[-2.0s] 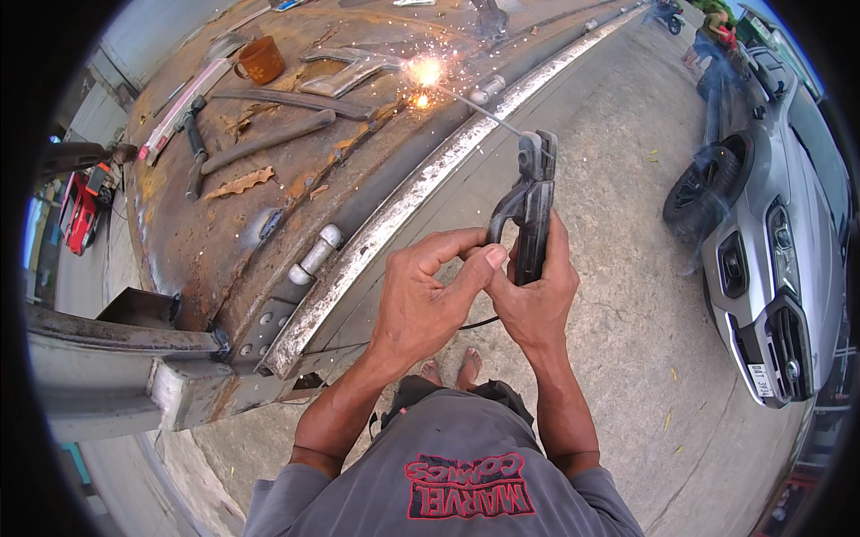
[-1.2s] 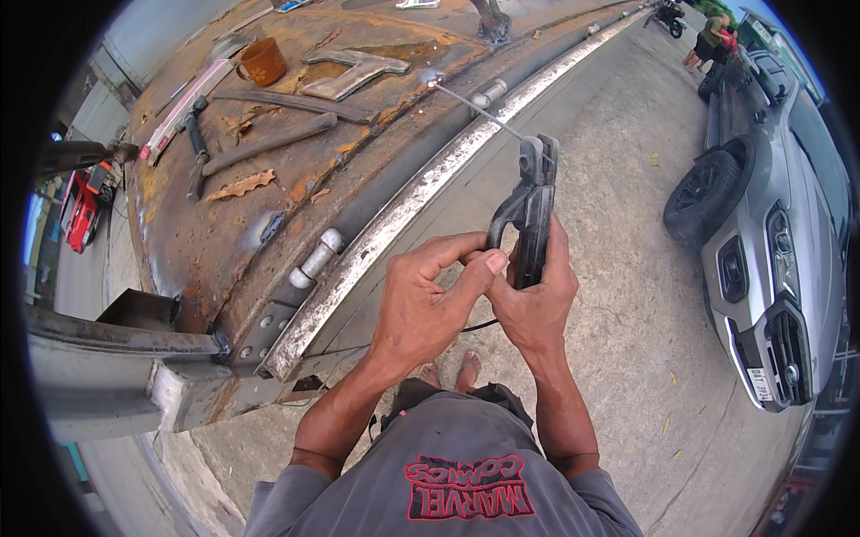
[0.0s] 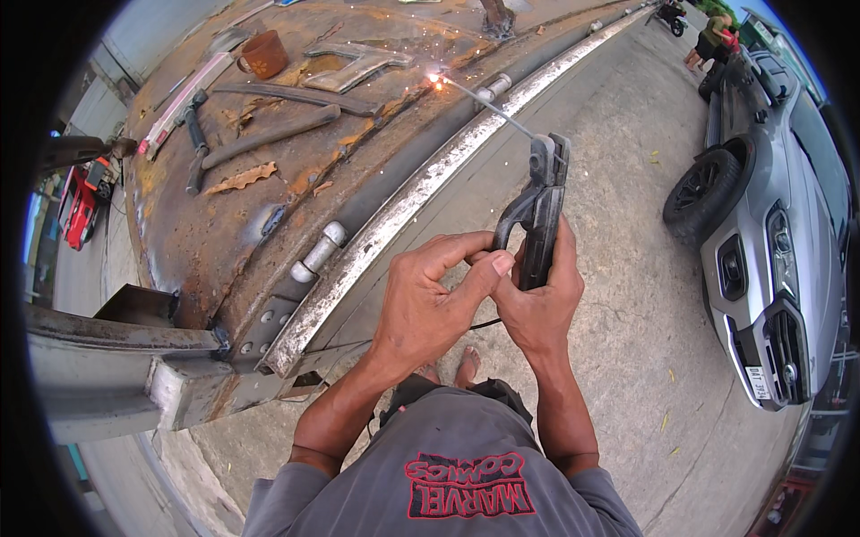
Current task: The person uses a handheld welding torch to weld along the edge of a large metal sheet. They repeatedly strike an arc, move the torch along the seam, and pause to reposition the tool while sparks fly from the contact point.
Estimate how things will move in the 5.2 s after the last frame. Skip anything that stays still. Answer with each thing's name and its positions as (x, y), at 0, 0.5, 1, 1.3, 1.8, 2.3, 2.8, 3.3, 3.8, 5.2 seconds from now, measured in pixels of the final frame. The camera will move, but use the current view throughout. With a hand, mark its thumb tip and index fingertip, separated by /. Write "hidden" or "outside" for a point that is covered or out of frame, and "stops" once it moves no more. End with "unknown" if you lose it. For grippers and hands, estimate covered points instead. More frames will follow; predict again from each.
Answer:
right hand: (479, 259)/(540, 210) (475, 254)/(532, 205) (474, 254)/(530, 203) (474, 253)/(529, 203) (473, 257)/(537, 206) (473, 251)/(529, 197) (469, 253)/(528, 199) (469, 261)/(533, 207) stops

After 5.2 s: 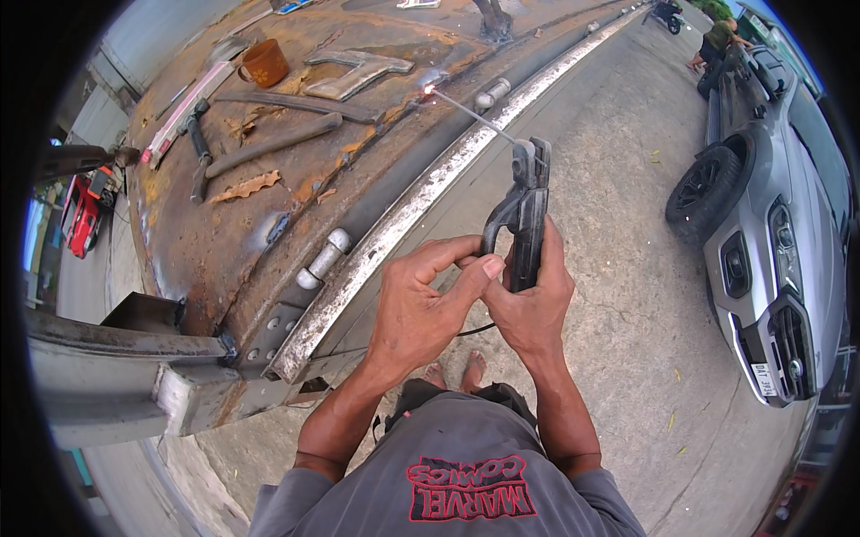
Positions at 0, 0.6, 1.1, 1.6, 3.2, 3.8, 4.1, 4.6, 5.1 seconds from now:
black electrode holder with welding rod: (527, 216) (521, 215) (531, 218) (523, 213) (517, 219) (516, 213) (527, 216) (488, 306) (484, 320)
left hand: (494, 267)/(483, 248) (490, 268)/(479, 248) (495, 268)/(485, 245) (490, 262)/(483, 243) (484, 271)/(473, 250) (486, 265)/(475, 245) (495, 269)/(483, 247) (489, 352)/(482, 336) (515, 350)/(504, 343)
right hand: (472, 266)/(530, 210) (469, 266)/(522, 209) (473, 264)/(530, 212) (469, 258)/(522, 206) (465, 267)/(514, 215) (465, 262)/(515, 207) (467, 265)/(525, 212) (457, 358)/(488, 278) (500, 367)/(471, 304)

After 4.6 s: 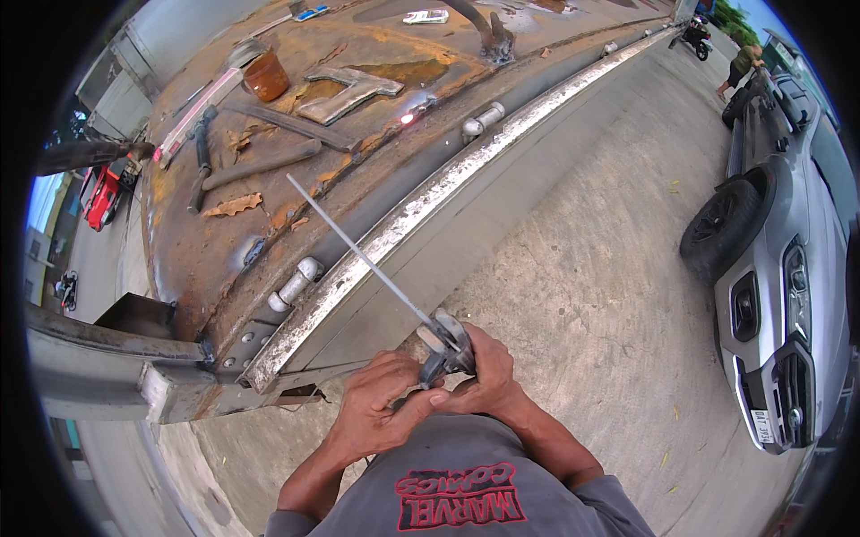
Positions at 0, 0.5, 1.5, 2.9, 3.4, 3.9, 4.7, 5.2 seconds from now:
black electrode holder with welding rod: (447, 349) (448, 360) (462, 361) (453, 324) (531, 309) (536, 312) (467, 302) (448, 291)
long-handled hammer: (255, 166) (255, 166) (255, 166) (255, 166) (241, 175) (243, 171) (193, 210) (193, 210)
dark flat metal bar: (293, 124) (293, 124) (293, 124) (293, 124) (267, 123) (253, 118) (233, 143) (233, 143)
left hand: (440, 396)/(436, 379) (473, 394)/(464, 386) (483, 394)/(471, 389) (409, 373)/(419, 349) (372, 168)/(358, 162) (344, 137)/(341, 127) (413, 347)/(409, 330) (405, 343)/(406, 333)
right hand: (415, 394)/(451, 321) (458, 408)/(440, 341) (473, 404)/(449, 337) (403, 362)/(455, 311) (461, 338)/(525, 303) (466, 346)/(527, 307) (404, 353)/(466, 295) (401, 341)/(448, 288)

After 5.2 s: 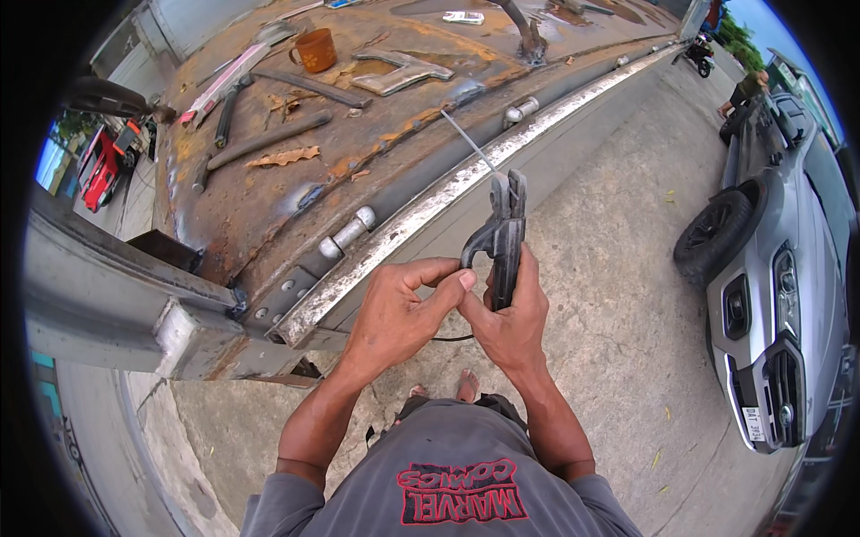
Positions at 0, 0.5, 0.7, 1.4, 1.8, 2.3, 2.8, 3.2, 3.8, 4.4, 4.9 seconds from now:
black electrode holder with welding rod: (505, 239) (498, 235) (499, 234) (536, 238) (504, 240) (500, 233) stops
left hand: (469, 281)/(462, 278) (463, 275)/(455, 273) (464, 275)/(457, 273) (468, 280)/(459, 268) (467, 277)/(466, 268) (465, 269)/(464, 269) (463, 270)/(461, 260) (461, 269)/(459, 256) (459, 267)/(457, 259) (461, 265)/(455, 270) (460, 262)/(456, 260)
right hand: (457, 287)/(501, 240) (452, 283)/(494, 236) (452, 282)/(495, 235) (497, 261)/(515, 238) (454, 284)/(499, 240) (451, 279)/(492, 236) stops

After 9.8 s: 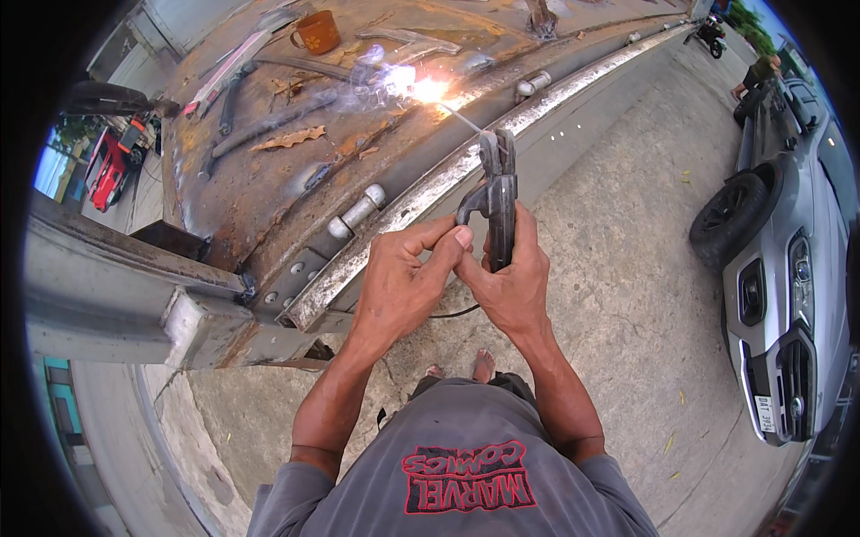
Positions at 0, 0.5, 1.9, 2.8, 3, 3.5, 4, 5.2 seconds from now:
black electrode holder with welding rod: (499, 199) (514, 211) (478, 227) (474, 225) stops
left hand: (466, 236)/(465, 237) (478, 247)/(476, 239) (449, 269)/(449, 261) (442, 265)/(441, 257) (441, 266)/(441, 253) (439, 265)/(439, 260) (437, 263)/(438, 261) (437, 269)/(438, 270)
right hand: (450, 248)/(497, 200) (456, 257)/(506, 210) (434, 279)/(479, 228) (432, 279)/(473, 225) (431, 278)/(473, 223) (430, 278)/(470, 226) stops

